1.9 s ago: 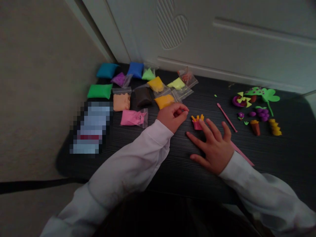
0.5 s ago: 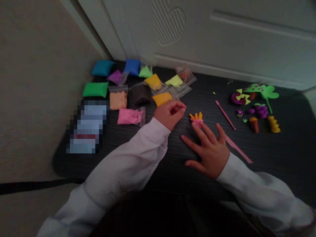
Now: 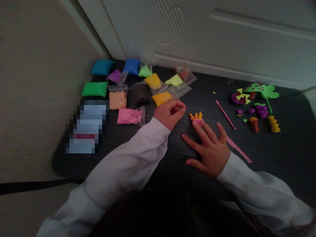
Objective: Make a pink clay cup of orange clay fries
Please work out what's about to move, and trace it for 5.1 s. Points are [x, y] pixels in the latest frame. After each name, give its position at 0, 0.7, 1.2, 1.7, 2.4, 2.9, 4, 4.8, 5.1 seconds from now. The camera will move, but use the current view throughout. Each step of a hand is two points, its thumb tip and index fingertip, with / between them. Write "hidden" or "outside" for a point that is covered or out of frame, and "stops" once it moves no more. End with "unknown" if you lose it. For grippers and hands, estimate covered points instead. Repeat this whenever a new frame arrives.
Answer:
flat pink plastic clay knife: [238, 149] [238, 149] [238, 149] [233, 147] [230, 155] [205, 153] [201, 150] [234, 139] hidden
thin black clay strand: hidden hidden [181, 145] [182, 147] [188, 146] [192, 146] stops
left hand: [185, 109]/[185, 109] [185, 110]/[185, 109] [185, 134]/[185, 130] [178, 144]/[178, 144] [188, 145]/[187, 144] [191, 147]/[190, 144] [191, 147]/[191, 143] [189, 146]/[191, 144] [189, 145]/[190, 143]
right hand: [187, 160]/[185, 134] [186, 162]/[183, 136] [232, 146]/[234, 132] [232, 150]/[233, 148] [222, 157]/[224, 152] [202, 157]/[200, 155] [202, 156]/[201, 155] [221, 148]/[220, 141] [197, 142]/[193, 138]

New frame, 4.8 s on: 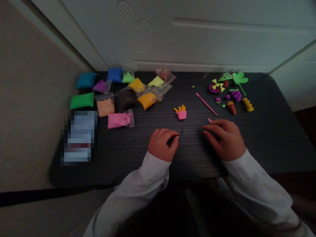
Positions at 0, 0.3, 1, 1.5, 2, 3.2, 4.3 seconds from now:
pink clay cup of orange fries: [181, 113] [181, 113] [181, 113] [181, 113] [181, 113] [181, 113] [185, 105]
flat pink plastic clay knife: [211, 122] hidden hidden hidden [218, 132] stops
short black clay piece: [182, 130] [180, 131] [188, 118] [192, 110] stops
left hand: [177, 137]/[178, 135] [176, 136]/[176, 134] [178, 138]/[179, 135] [178, 138]/[180, 134] [166, 133]/[170, 129] [167, 103]/[167, 105] [182, 114]/[181, 111]
right hand: [205, 133]/[203, 127] [183, 132]/[180, 129] [196, 113]/[195, 109] [194, 132]/[192, 128] [180, 143]/[181, 137] [187, 123]/[190, 119] [189, 113]/[190, 110]

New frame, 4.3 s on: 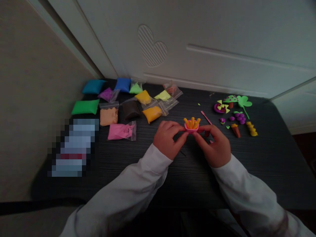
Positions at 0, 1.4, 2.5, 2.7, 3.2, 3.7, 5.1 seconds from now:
pink clay cup of orange fries: [192, 125] [186, 131] stops
left hand: [188, 134]/[187, 130] [188, 136]/[179, 119] [175, 121]/[176, 121] stops
right hand: [195, 134]/[197, 130] [191, 137]/[192, 137] [188, 178]/[183, 149] [187, 181]/[181, 153] [187, 184]/[180, 155] [186, 179]/[180, 152] [185, 177]/[181, 150]

